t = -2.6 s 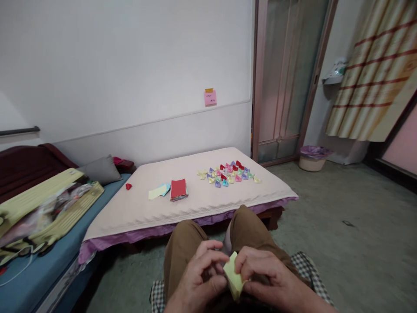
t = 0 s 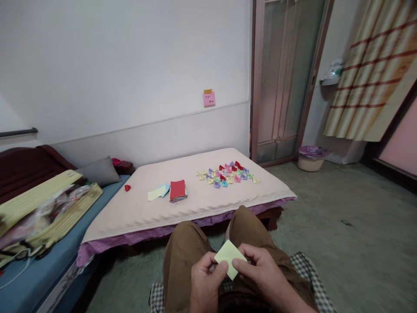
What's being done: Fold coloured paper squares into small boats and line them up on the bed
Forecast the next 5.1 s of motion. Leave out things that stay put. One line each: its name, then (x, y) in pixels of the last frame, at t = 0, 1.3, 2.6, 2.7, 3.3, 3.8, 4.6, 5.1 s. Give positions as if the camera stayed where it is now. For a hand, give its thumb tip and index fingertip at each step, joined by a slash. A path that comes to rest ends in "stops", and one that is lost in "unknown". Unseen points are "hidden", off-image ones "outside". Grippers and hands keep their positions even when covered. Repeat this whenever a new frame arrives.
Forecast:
pale yellow folded paper: (230, 258) (220, 252) (228, 267) (229, 267) (229, 265) (226, 268) (230, 265) (228, 260)
left hand: (227, 260)/(227, 265) (214, 254)/(216, 258) (221, 260)/(223, 260) (220, 261)/(224, 261) (224, 266)/(217, 250) (231, 269)/(227, 268) (228, 268)/(229, 260) (226, 265)/(230, 268)
right hand: (231, 259)/(239, 267) (230, 253)/(240, 270) (237, 262)/(232, 268) (239, 264)/(233, 271) (244, 268)/(236, 253) (238, 269)/(234, 277) (240, 262)/(251, 279) (245, 261)/(238, 252)

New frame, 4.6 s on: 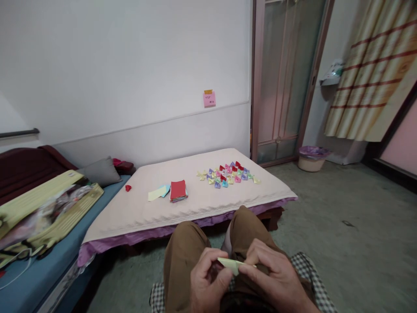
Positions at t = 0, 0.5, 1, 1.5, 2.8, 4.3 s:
left hand: (229, 268)/(229, 260) (227, 264)/(230, 268) (228, 268)/(235, 273) (227, 269)/(233, 273) (224, 258)/(232, 265) (227, 270)/(230, 263)
right hand: (240, 262)/(252, 278) (245, 261)/(239, 252) (240, 269)/(243, 274) (242, 271)/(242, 272) (238, 270)/(238, 274) (232, 256)/(236, 261)

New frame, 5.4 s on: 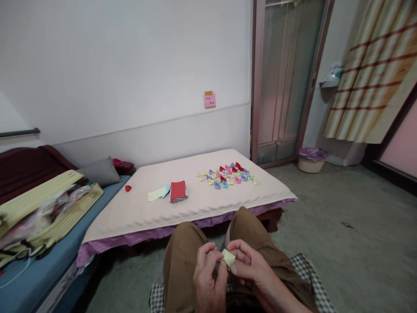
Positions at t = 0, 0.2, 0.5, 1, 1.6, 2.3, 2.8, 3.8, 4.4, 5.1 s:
pale yellow folded paper: (229, 258) (228, 258) (228, 262) (228, 262) (223, 259) (228, 257) (229, 262) (229, 266) (228, 268) (230, 271)
left hand: (219, 260)/(225, 259) (221, 260)/(226, 264) (219, 259)/(224, 267) (223, 264)/(229, 276) (212, 255)/(215, 265) (220, 258)/(223, 269) (227, 262)/(229, 264) (230, 263)/(227, 264) (226, 266)/(221, 259) (226, 273)/(225, 265)
right hand: (231, 270)/(230, 251) (230, 273)/(229, 251) (231, 265)/(227, 252) (233, 267)/(229, 272) (231, 271)/(228, 266) (229, 260)/(232, 264) (233, 262)/(234, 264) (228, 266)/(230, 269) (233, 269)/(232, 269) (231, 267)/(234, 270)

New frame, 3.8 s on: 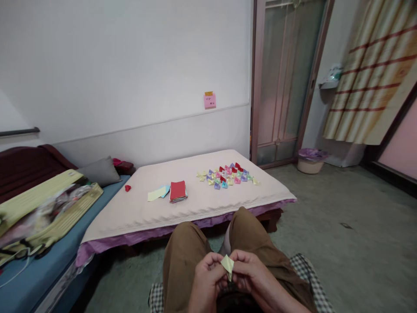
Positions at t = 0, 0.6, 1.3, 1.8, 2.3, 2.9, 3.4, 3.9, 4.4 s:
pale yellow folded paper: (228, 265) (228, 267) (230, 271) (230, 276) stops
left hand: (229, 262)/(226, 264) (225, 265)/(220, 259) (226, 272)/(224, 265) (226, 270)/(225, 265) (227, 267)/(226, 279) (227, 269)/(226, 278) (227, 267)/(224, 279) stops
right hand: (228, 265)/(230, 268) (232, 268)/(231, 269) (231, 267)/(233, 269) (236, 280)/(232, 273) (230, 267)/(232, 269) (233, 273)/(231, 267) (236, 270)/(233, 269) stops

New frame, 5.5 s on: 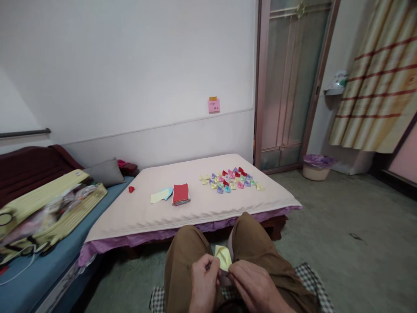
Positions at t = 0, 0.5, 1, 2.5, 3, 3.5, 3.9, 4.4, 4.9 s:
pale yellow folded paper: (223, 257) (236, 255) (241, 253) (252, 192) (254, 186) stops
left hand: (220, 257)/(221, 272) (221, 257)/(219, 254) (225, 263)/(222, 253) unknown
right hand: (234, 274)/(229, 280) (248, 255)/(253, 267) (250, 252)/(251, 257) (254, 190)/(254, 191) (257, 185)/(255, 185) (235, 217)/(235, 218) (235, 219)/(235, 222) (237, 217)/(236, 221) unknown

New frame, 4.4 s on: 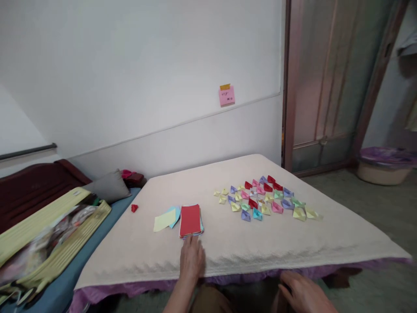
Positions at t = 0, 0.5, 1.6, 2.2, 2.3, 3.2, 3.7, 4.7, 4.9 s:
red paper sheet: (190, 220) (190, 218) (190, 245) outside outside outside outside outside outside
left hand: (199, 247)/(200, 239) (196, 232)/(197, 224) (187, 240)/(187, 235) outside/(191, 311) outside unknown

